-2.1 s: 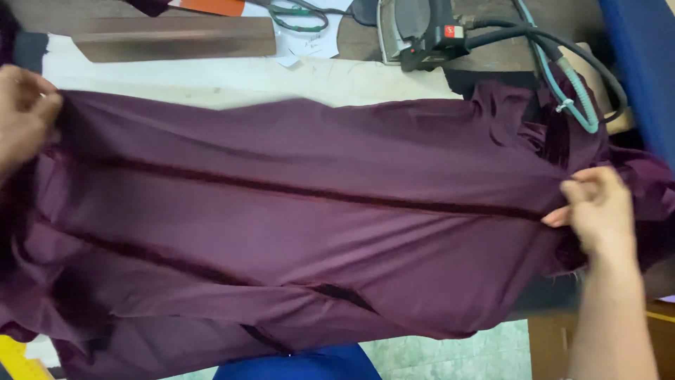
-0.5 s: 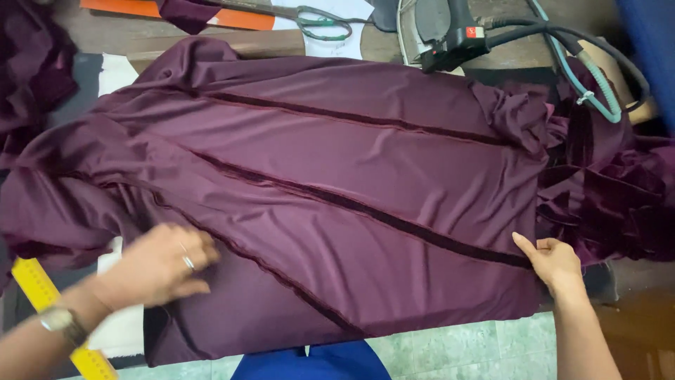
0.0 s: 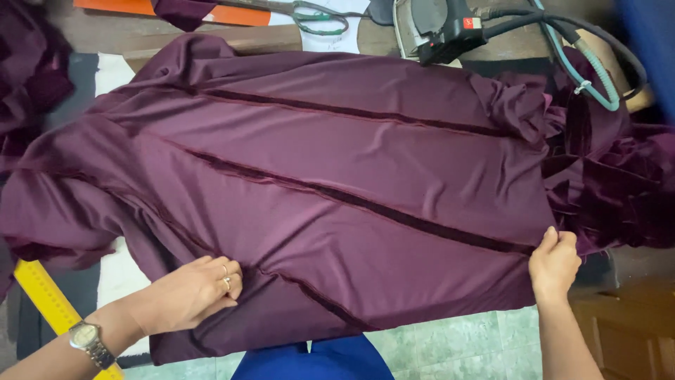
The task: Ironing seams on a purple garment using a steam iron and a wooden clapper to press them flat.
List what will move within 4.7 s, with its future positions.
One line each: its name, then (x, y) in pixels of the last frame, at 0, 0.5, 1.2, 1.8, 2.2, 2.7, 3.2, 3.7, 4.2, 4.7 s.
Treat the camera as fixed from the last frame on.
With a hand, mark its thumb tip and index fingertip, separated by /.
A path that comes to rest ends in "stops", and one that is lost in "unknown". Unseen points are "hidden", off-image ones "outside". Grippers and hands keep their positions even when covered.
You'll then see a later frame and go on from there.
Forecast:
purple garment: (337, 195) (336, 195) (331, 193) (317, 197) stops
steam iron: (436, 28) (436, 28) (436, 28) (438, 15) (444, 21) (451, 165) (420, 237) (304, 206) (231, 188) (418, 185)
left hand: (239, 301)/(227, 303) (242, 308)/(232, 309) (197, 168)/(182, 145) (177, 175)/(176, 167) (178, 181)/(183, 165) (189, 171)/(192, 162) (193, 177)/(197, 168) (176, 177)/(177, 160) (167, 179)/(171, 169) (161, 181)/(168, 163)
right hand: (553, 230)/(555, 240) (546, 227)/(555, 237) (399, 180)/(404, 151) outside outside (466, 139)/(489, 175) (414, 234)/(445, 247) (289, 201)/(325, 209) (207, 185)/(256, 188) (413, 150)/(445, 166)

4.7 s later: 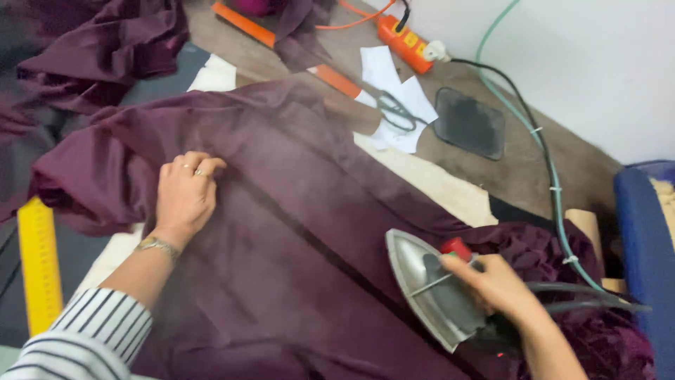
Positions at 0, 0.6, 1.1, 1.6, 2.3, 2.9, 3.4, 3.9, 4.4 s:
purple garment: (322, 248) (322, 248) (322, 248) (322, 248) (322, 248) (322, 248) (322, 248) (338, 258) (341, 258)
steam iron: (443, 293) (489, 158) (482, 159) stops
wooden clapper: (327, 97) (327, 97) (327, 97) (340, 95) (341, 260) (320, 298) outside hidden hidden
left hand: (207, 181)/(222, 168) (209, 189)/(223, 171) (214, 187)/(223, 171) (214, 183)/(220, 175) (205, 172)/(214, 167) (297, 308)/(302, 278) (19, 163)/outside (91, 137)/(96, 115) (205, 150)/(209, 144)
right hand: (442, 258)/(465, 283) (498, 124)/(505, 142) (374, 115)/(373, 90) (362, 138)/(380, 115) (351, 290)/(366, 262) (339, 320)/(347, 292) (459, 356)/(468, 345) (466, 367)/(468, 370) outside

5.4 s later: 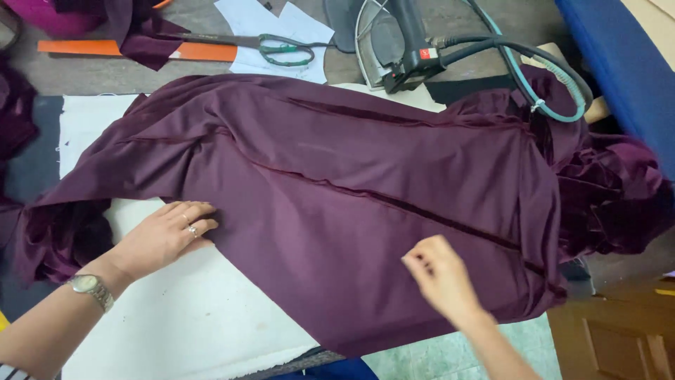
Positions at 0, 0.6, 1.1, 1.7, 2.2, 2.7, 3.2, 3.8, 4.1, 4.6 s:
purple garment: (353, 195) (358, 184) (374, 167) (341, 214) (338, 216) (334, 214) stops
left hand: (211, 240)/(213, 224) (258, 234)/(250, 202) (113, 144)/(123, 121) (32, 262)/(59, 245) (125, 229)/(124, 209) (167, 202)/(165, 177) (191, 166)/(186, 161) (230, 288)/(223, 271) (203, 315)/(186, 302) (109, 280)/(133, 264)
right hand: (407, 257)/(408, 256) (379, 270)/(376, 256) (449, 268)/(453, 243) (458, 349)/(448, 318) (486, 253)/(491, 259) (506, 223)/(515, 220) (464, 166)/(454, 162) (452, 225)/(449, 224) (448, 239)/(446, 241) (434, 238)/(439, 239)

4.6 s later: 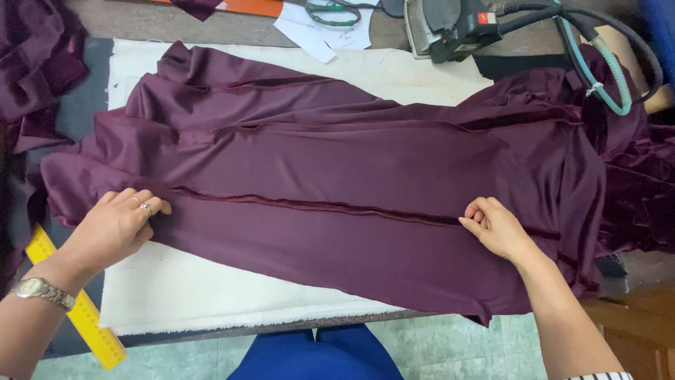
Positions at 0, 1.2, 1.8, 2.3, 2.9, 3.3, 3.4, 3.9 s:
steam iron: (448, 24) (448, 24) (448, 24) (461, 23) (482, 242) (482, 256) (473, 253) (411, 233)
left hand: (143, 226)/(165, 214) (255, 225)/(262, 197) (256, 238)/(261, 205) (257, 231)/(263, 201) (249, 231)/(256, 205) (246, 231)/(255, 205) (244, 231)/(254, 205) (227, 229)/(233, 202)
right hand: (462, 220)/(466, 222) (461, 220)/(469, 218) outside outside (493, 235)/(507, 246) (481, 253)/(501, 266) (472, 250)/(493, 263) (402, 238)/(433, 243)

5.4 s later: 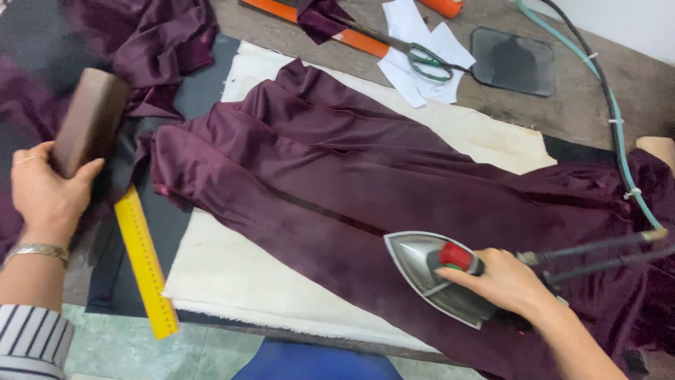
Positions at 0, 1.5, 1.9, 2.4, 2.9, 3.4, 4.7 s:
purple garment: (406, 211) (406, 211) (406, 211) (406, 211) (412, 225) (448, 229) (481, 227)
steam iron: (443, 277) (536, 98) stops
wooden clapper: (76, 148) (352, 210) (395, 248) (85, 164) (77, 174) (77, 174) hidden
left hand: (99, 163)/(55, 146) (358, 232)/(360, 199) (391, 264)/(402, 237) (118, 170)/(80, 148) (277, 255)/(277, 244) (412, 255)/(407, 251) (282, 177)/(281, 152)
right hand: (437, 271)/(464, 288) (589, 97)/(590, 91) (581, 236)/(569, 233) (480, 259)/(474, 255) (412, 283)/(409, 281) (421, 276)/(420, 266) (590, 298)/(599, 300)

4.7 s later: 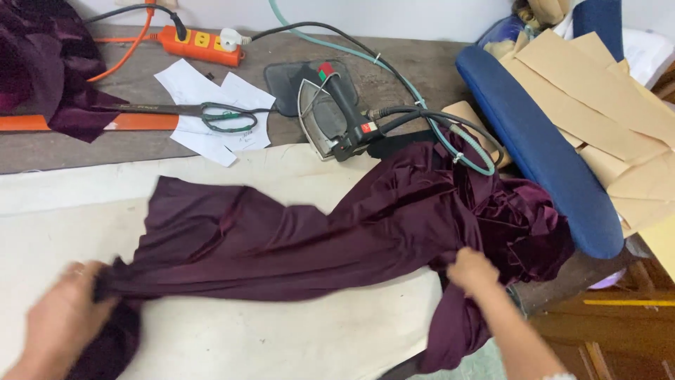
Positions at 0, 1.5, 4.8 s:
purple garment: (353, 243) hidden (331, 202)
blue padded sleeve board: (540, 148) (582, 148) (226, 345)
right hand: (455, 267)/(464, 263) (560, 166)/(518, 167) (455, 346)/(465, 379)

